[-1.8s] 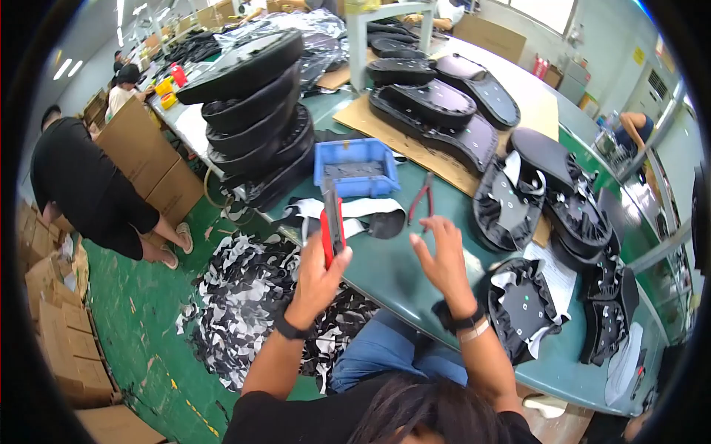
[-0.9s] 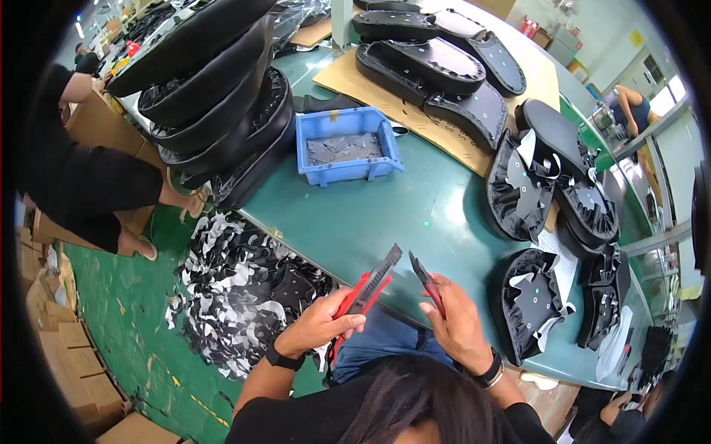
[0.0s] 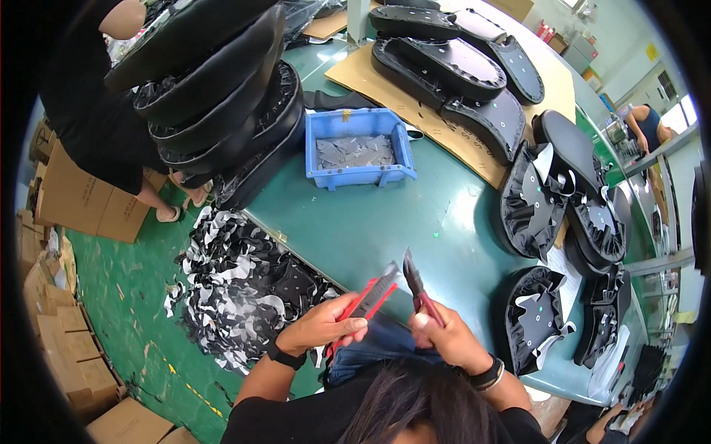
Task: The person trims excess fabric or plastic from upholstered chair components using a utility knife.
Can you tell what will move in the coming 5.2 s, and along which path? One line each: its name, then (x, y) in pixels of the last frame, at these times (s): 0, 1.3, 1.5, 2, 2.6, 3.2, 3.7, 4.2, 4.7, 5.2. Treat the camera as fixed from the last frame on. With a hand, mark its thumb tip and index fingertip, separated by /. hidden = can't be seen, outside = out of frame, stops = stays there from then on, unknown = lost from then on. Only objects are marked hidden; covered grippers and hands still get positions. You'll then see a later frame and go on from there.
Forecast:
red utility knife: (371, 297) (576, 330) (554, 345) (543, 339) (536, 341) (534, 343) (523, 332) (520, 355) (517, 344) (511, 373)
red-handled cutting pliers: (420, 292) (421, 200) stops
black upholstered chair pad: (533, 317) (505, 312) (496, 309) (462, 330) (463, 332) (464, 332) (470, 335) (475, 331) (470, 332) (463, 320)
left hand: (366, 320)/(375, 311) (489, 328)/(471, 309) (485, 328)/(470, 287) (502, 298)/(516, 294) (491, 310)/(512, 300) (492, 311)/(513, 300) (488, 334)/(502, 319) (489, 333)/(503, 319) (505, 330)/(492, 328) (501, 348)/(499, 333)
right hand: (415, 313)/(412, 324) (565, 332)/(574, 320) (540, 350)/(547, 340) (525, 346)/(536, 332) (517, 348)/(528, 340) (516, 350)/(528, 342) (513, 353)/(533, 322) (515, 377)/(523, 347) (518, 364)/(525, 335) (506, 390)/(517, 362)

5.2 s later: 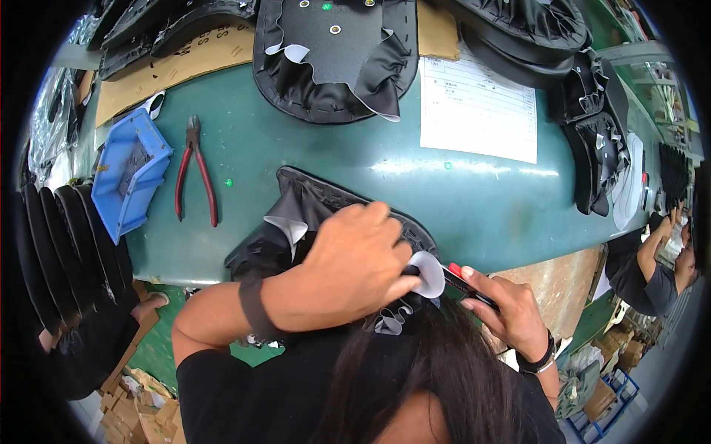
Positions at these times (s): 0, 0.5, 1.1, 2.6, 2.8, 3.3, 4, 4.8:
red utility knife: (463, 284) (445, 244) (446, 226) (462, 256) (457, 280) (452, 233) (431, 261) (432, 251)
black upholstered chair pad: (350, 244) (330, 235) (337, 244) (329, 256) (348, 267) (341, 254) (329, 240) (322, 311)
black and white fabric strip: hidden hidden (322, 215) (333, 192) (343, 229) (300, 187) (274, 214) (292, 260)
left hand: (411, 276)/(391, 259) (402, 232)/(383, 216) (288, 211)/(266, 225) (406, 250)/(387, 245) (366, 210)/(342, 226) (426, 204)/(393, 207) (387, 258)/(366, 243) (236, 189)/(271, 216)
right hand: (467, 308)/(467, 267) (457, 275)/(459, 236) (457, 255)/(458, 215) (465, 278)/(457, 242) (455, 303)/(469, 268) (444, 249)/(458, 214) (442, 285)/(434, 251) (439, 274)/(441, 238)

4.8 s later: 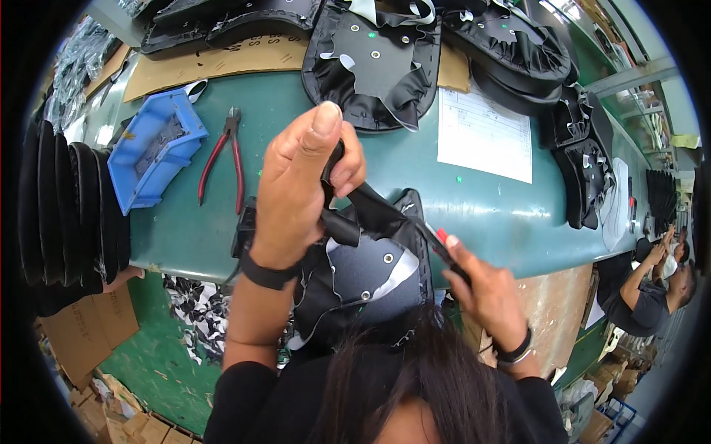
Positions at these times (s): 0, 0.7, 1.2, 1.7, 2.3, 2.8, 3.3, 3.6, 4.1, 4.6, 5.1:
red utility knife: (444, 253) (410, 232) (442, 225) (458, 86) (446, 208) (435, 215) (474, 246) (468, 247) (477, 275) (461, 235) (462, 222)
black upholstered chair pad: (364, 272) (353, 261) (336, 260) (195, 3) (133, 77) stops
black upholstered chair pad: (372, 64) (372, 64) (372, 64) (377, 60) (410, 257) (411, 257) (411, 255) (409, 255) (391, 259) (363, 222) (368, 212)
black and white fabric strip: (353, 205) (292, 272) hidden hidden hidden hidden hidden hidden hidden hidden hidden
left hand: (325, 126)/(335, 169) (308, 271)/(278, 263) (200, 274)/(194, 257) (200, 64)/(228, 62) (382, 310)/(385, 292) (388, 258)/(400, 233) (427, 248)/(428, 238) (436, 264)/(405, 260) (448, 272)/(428, 260) (432, 224)/(413, 212) (348, 180)/(323, 185)
right hand: (450, 277)/(454, 239) (416, 260)/(412, 215) (434, 246)/(443, 228) (444, 89)/(447, 76) (435, 228)/(442, 206) (456, 240)/(430, 210) (496, 266)/(480, 234) (492, 273)/(474, 242) (488, 300)/(483, 264) (472, 265)/(472, 222) (469, 245)/(469, 208)

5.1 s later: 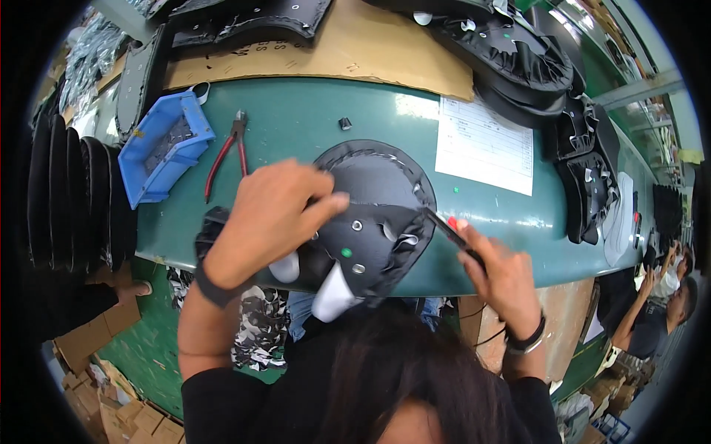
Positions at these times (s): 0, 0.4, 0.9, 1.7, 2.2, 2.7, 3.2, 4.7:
red utility knife: (453, 235) (430, 207) (444, 245) (444, 287) (447, 237) (435, 297) (441, 296) (432, 268)
black upholstered chair pad: (361, 222) (362, 251) (357, 238) (372, 246) (343, 241) (354, 234) (332, 223) (355, 231)
black and white fabric strip: (339, 222) (321, 256) (319, 203) (383, 204) (347, 261) (377, 206) (383, 249) (343, 199)
left hand: (342, 193)/(318, 196) (382, 197)/(368, 189) (402, 229)/(386, 218) (416, 174)/(392, 190) (426, 222)/(399, 214) (390, 124)/(389, 148) (397, 243)/(376, 235) (351, 180)/(326, 194)
right hand: (460, 259)/(461, 222) (443, 237)/(438, 196) (450, 271)/(451, 229) (437, 305)/(456, 267) (444, 256)/(455, 220) (437, 303)/(438, 269) (437, 318)/(446, 278) (428, 296)/(443, 255)

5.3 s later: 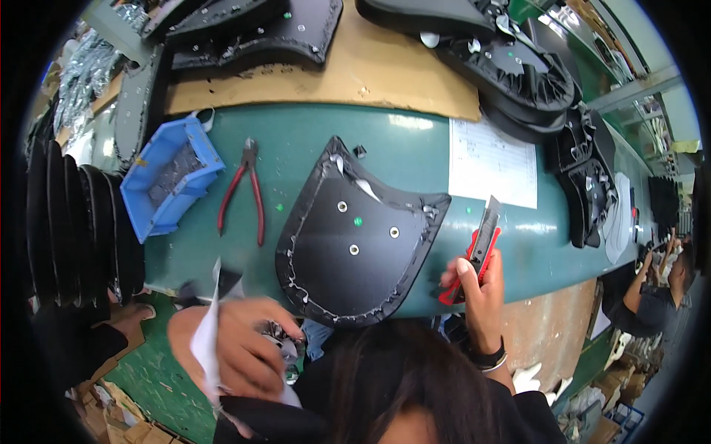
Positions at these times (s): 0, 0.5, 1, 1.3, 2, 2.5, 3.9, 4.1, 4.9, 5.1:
red utility knife: (478, 253) (448, 88) (437, 38) (424, 320) (481, 243) (472, 285) (468, 296) (465, 280) (469, 291) (457, 276)
black upholstered chair pad: (355, 239) (335, 161) outside outside hidden hidden hidden hidden hidden hidden
black upholstered chair pad: (428, 16) (428, 16) (406, 14) (396, 199) (390, 268) (384, 261) (388, 290) (372, 292) (396, 277) (378, 274)
black and white fabric strip: (217, 372) (262, 266) hidden hidden hidden hidden hidden hidden hidden hidden
left hand: (244, 408)/(258, 395) (262, 119)/(278, 119) (280, 102)/(303, 106) (295, 144)/(295, 120) (411, 272)/(421, 242) (400, 276)/(406, 252) (443, 239)/(431, 215) (433, 287)/(414, 272) (435, 234)/(408, 246) (392, 213)/(370, 225)
right hand: (454, 262)/(464, 249) (428, 109)/(434, 88) (419, 44)/(421, 36) (452, 311)/(423, 291) (479, 265)/(483, 227) (469, 306)/(459, 268) (468, 315)/(469, 277) (479, 297)/(470, 261) (469, 308)/(476, 269) (466, 294)/(472, 254)

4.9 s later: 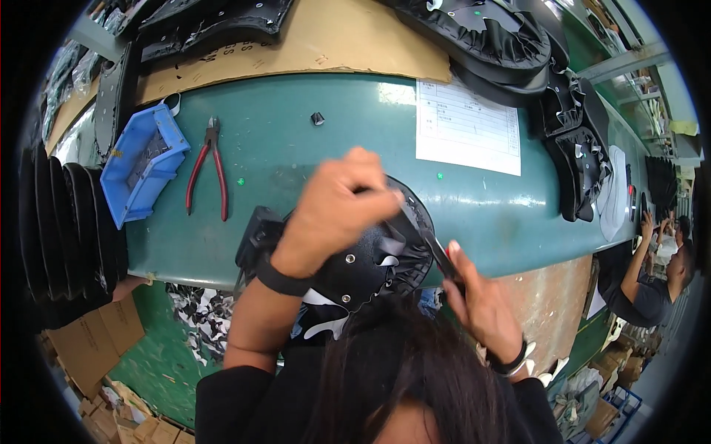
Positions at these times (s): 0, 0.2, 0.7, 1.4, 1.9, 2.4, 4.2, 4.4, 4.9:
red utility knife: (446, 264) (432, 248) (414, 223) (442, 280) (440, 250) (434, 225) (428, 238) (413, 231) (407, 233)
black upholstered chair pad: (358, 246) (338, 243) (337, 253) (346, 248) (322, 240) (319, 224) (312, 235) (315, 227) (312, 226)
left hand: (399, 199)/(370, 213) (350, 178)/(328, 191) (373, 195)/(350, 203) (365, 201)/(345, 207) (407, 228)/(377, 230) (405, 198)/(385, 193) (393, 233)/(366, 243) (383, 204)/(356, 222) (346, 188)/(326, 194)
right hand: (447, 284)/(452, 240) (443, 268)/(447, 224) (428, 250)/(414, 208) (444, 297)/(440, 258) (454, 272)/(444, 233) (441, 244)/(437, 204) (426, 268)/(432, 220) (409, 255)/(421, 209) (409, 257)/(413, 216)

